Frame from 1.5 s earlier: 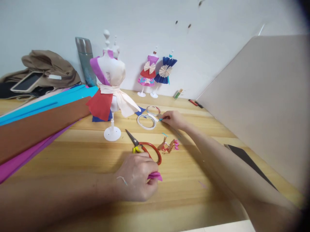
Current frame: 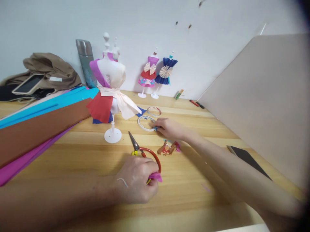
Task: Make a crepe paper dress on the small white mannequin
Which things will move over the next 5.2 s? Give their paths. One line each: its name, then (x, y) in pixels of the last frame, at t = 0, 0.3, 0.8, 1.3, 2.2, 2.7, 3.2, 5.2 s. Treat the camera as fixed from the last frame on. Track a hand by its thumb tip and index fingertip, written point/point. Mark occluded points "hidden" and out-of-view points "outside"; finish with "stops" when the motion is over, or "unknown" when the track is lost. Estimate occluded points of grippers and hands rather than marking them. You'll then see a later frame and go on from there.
white tape roll: (147, 123) (144, 122) (141, 128) (138, 127) (140, 129) (149, 136) (146, 136) (144, 136)
small magenta crepe paper piece: (155, 177) (156, 177) (148, 148) (144, 143) (145, 145) (146, 146) (146, 147) (143, 143)
light blue paper scrap: (156, 129) (154, 128) (152, 124) (155, 126) (150, 109) (176, 117) (182, 125) (153, 115)
left hand: (151, 179)/(148, 179) (153, 178)/(148, 181) (145, 150)/(145, 151) (142, 141)/(141, 144) (140, 146)/(140, 149) (140, 146)/(140, 149) (139, 147)/(139, 149) (140, 142)/(140, 147)
right hand: (160, 128)/(152, 128) (155, 129)/(149, 129) (152, 126)/(149, 127) (148, 123)/(153, 124) (147, 105)/(147, 104) (171, 110)/(169, 111) (174, 118)/(173, 119) (149, 121)/(147, 122)

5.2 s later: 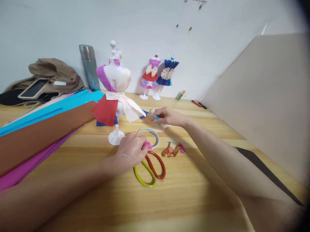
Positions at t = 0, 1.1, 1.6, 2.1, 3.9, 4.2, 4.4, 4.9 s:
white tape roll: (148, 138) (149, 139) (149, 139) hidden (148, 121) (158, 122) (158, 122) (165, 129)
small magenta crepe paper piece: (147, 146) (133, 168) (129, 171) stops
light blue paper scrap: (156, 117) (178, 147) stops
left hand: (144, 144)/(144, 150) (125, 162)/(130, 161) (139, 155)/(141, 164) (155, 142)/(154, 143) (151, 111)/(150, 114) (168, 124)/(165, 127) (168, 132)/(166, 135) (175, 142)/(173, 143)
right hand: (152, 123)/(151, 124) (165, 127)/(160, 127) (168, 126)/(163, 127) (167, 128)/(164, 129) (170, 124)/(168, 129) (172, 142)/(174, 144) (175, 139)/(176, 141) (173, 120)/(172, 125)

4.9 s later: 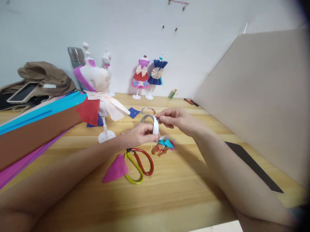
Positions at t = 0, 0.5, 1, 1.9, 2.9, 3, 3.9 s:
white tape roll: (151, 126) (144, 121) (142, 121) (143, 125) (143, 125) (143, 125) (141, 123)
bunch of brown and pink paper scraps: (162, 148) (162, 148) (161, 148) (198, 150) (157, 160) (158, 161) (152, 162)
light blue paper scrap: (166, 143) (166, 143) (166, 143) (206, 152) (157, 157) (158, 158) (154, 159)
left hand: (160, 138)/(159, 140) (152, 128)/(149, 132) (150, 127)/(148, 131) (152, 132)/(149, 135) (151, 133)/(149, 136) (151, 133)/(149, 137) (151, 130)/(148, 132)
right hand: (158, 117)/(158, 122) (161, 114)/(171, 122) (168, 151)/(158, 138) (199, 152)/(208, 162) (155, 166)/(145, 155) (153, 166)/(145, 156) (147, 163)/(144, 163)

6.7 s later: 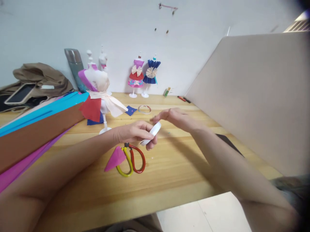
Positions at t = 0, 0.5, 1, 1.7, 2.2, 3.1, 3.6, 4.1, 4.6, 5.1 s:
white tape roll: (152, 133) (156, 132) (167, 115) (164, 114) (163, 115) (162, 117) (155, 121) (148, 134) (144, 132) (144, 132)
small magenta crepe paper piece: (116, 159) (116, 159) (116, 159) (116, 159) (116, 159) (116, 159) (116, 159) (116, 159) (111, 160) (107, 162)
left hand: (158, 139)/(155, 143) (154, 135)/(153, 136) (154, 117)/(153, 125) (156, 125)/(150, 129) (154, 125)/(152, 130) (159, 125)/(143, 129) (155, 124)/(148, 130) (151, 131)/(149, 135) (136, 147)/(133, 158) (98, 158)/(100, 166)
right hand: (170, 110)/(160, 120) (161, 115)/(163, 133) (170, 97)/(174, 111) (169, 95)/(170, 110) (180, 87)/(173, 111) (173, 99)/(168, 119) (163, 103)/(154, 115) (150, 122)/(154, 127) (129, 153)/(124, 153) (114, 162)/(109, 162)

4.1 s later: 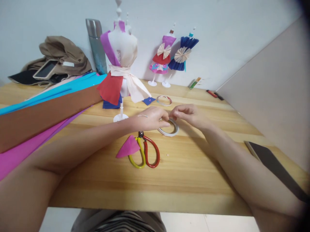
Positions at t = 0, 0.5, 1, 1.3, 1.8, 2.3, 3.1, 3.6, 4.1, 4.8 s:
scissors with red and yellow handles: (143, 146) (143, 146) (143, 146) (143, 146) (143, 146) (143, 146) (142, 148) (162, 141) (160, 141) (157, 140)
small magenta crepe paper piece: (128, 148) (124, 148) (119, 148) (117, 148) (118, 147) (126, 134) (128, 131) (128, 132) (129, 134) (127, 135)
left hand: (171, 125)/(168, 128) (157, 141)/(152, 153) (111, 142)/(112, 150) (106, 139)/(118, 143) (109, 142)/(123, 143) (128, 148)/(136, 138) (131, 129)/(132, 129) (128, 125)/(127, 127) (128, 126)/(130, 128) (130, 133)/(133, 132)
right hand: (172, 114)/(174, 121) (144, 144)/(139, 143) (127, 150)/(122, 149) (123, 147)/(124, 153) (128, 147)/(125, 153) (128, 134)/(134, 134) (144, 158)/(145, 154) (160, 146)/(156, 141) unknown

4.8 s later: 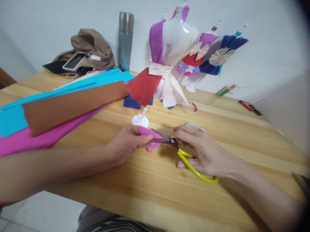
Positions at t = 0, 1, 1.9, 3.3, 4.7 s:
small magenta crepe paper piece: (151, 139) (153, 142) (155, 142) (155, 145) (156, 147)
left hand: (157, 138)/(160, 138) (159, 141)/(158, 139) (160, 142)/(159, 138) (162, 145)/(161, 142) (161, 147)/(161, 146)
right hand: (171, 159)/(170, 145) (171, 163)/(168, 149) (169, 160)/(171, 149) (165, 159)/(164, 148) unknown

